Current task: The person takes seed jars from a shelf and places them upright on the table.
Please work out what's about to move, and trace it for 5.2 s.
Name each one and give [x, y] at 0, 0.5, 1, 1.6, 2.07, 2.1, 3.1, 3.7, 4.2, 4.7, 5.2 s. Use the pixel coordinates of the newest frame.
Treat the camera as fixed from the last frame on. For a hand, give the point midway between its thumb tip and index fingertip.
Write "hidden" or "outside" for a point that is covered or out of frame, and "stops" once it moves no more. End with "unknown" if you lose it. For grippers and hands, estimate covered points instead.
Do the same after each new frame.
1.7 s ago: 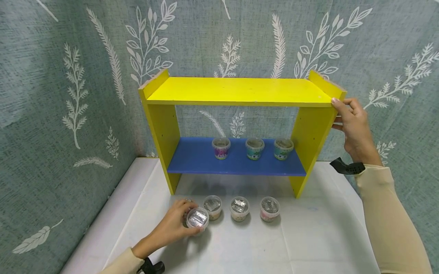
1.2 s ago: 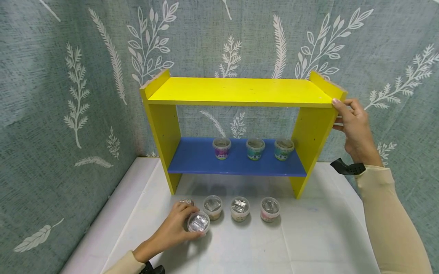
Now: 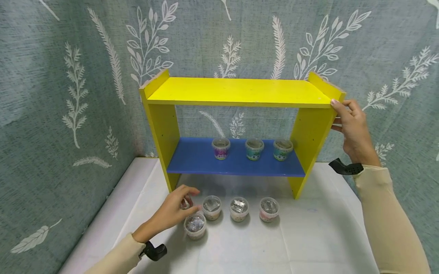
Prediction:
left hand: [196, 200] [201, 180] [206, 161] [210, 148] [212, 142] [212, 142] [216, 142] [216, 142] [215, 143] [213, 146] [214, 151]

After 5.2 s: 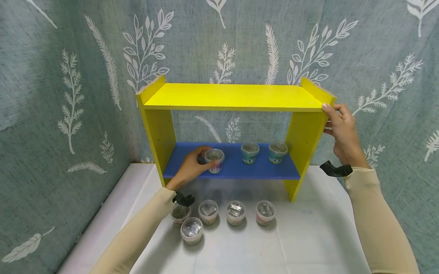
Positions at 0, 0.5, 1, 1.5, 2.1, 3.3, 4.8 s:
seed jar with purple label: [214, 160] [213, 167] [216, 173] [217, 181] [218, 188] [214, 211] [218, 223]
left hand: [210, 155] [208, 162] [212, 169] [213, 177] [212, 185] [210, 207] [214, 221]

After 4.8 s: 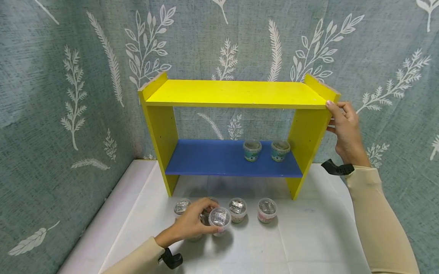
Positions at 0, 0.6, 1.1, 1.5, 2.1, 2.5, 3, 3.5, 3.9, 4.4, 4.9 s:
left hand: [215, 218] [216, 221] [215, 223] [213, 224] [214, 223] [213, 224] [213, 213] [220, 182] [226, 164] [236, 148] [242, 145]

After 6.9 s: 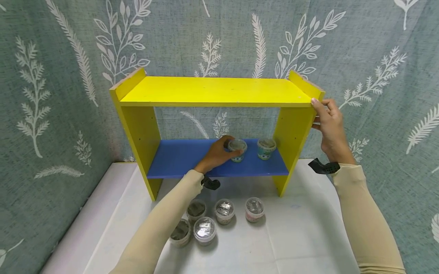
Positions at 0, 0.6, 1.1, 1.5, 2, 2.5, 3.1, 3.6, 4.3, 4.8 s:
seed jar with teal label: [237, 150] [233, 153] [232, 157] [231, 162] [228, 167] [228, 176] [229, 184] [230, 193] [228, 199] [226, 206]
left hand: [233, 144] [228, 147] [227, 152] [226, 157] [224, 163] [224, 172] [225, 180] [226, 189] [224, 195] [222, 201]

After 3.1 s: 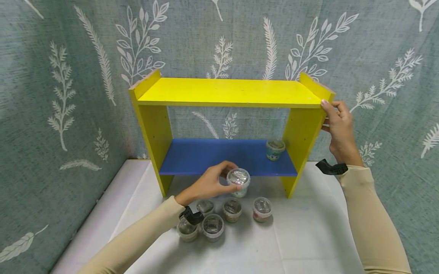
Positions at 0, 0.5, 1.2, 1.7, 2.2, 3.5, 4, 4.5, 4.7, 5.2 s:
seed jar with teal label: [238, 182] [239, 190] [237, 196] [235, 202] [235, 209] [234, 220] [233, 222] [232, 225] [234, 226] [235, 229]
left hand: [234, 178] [235, 186] [233, 192] [231, 198] [231, 205] [231, 219] [230, 220] [230, 224] [230, 226] [231, 229]

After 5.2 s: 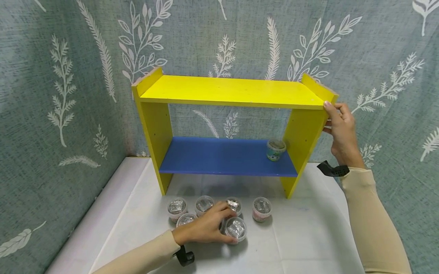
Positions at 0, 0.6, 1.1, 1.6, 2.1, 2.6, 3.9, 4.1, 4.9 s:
left hand: [231, 229] [230, 226] [234, 208] [245, 191] [251, 173] [258, 158] [265, 144] [267, 144] [271, 143]

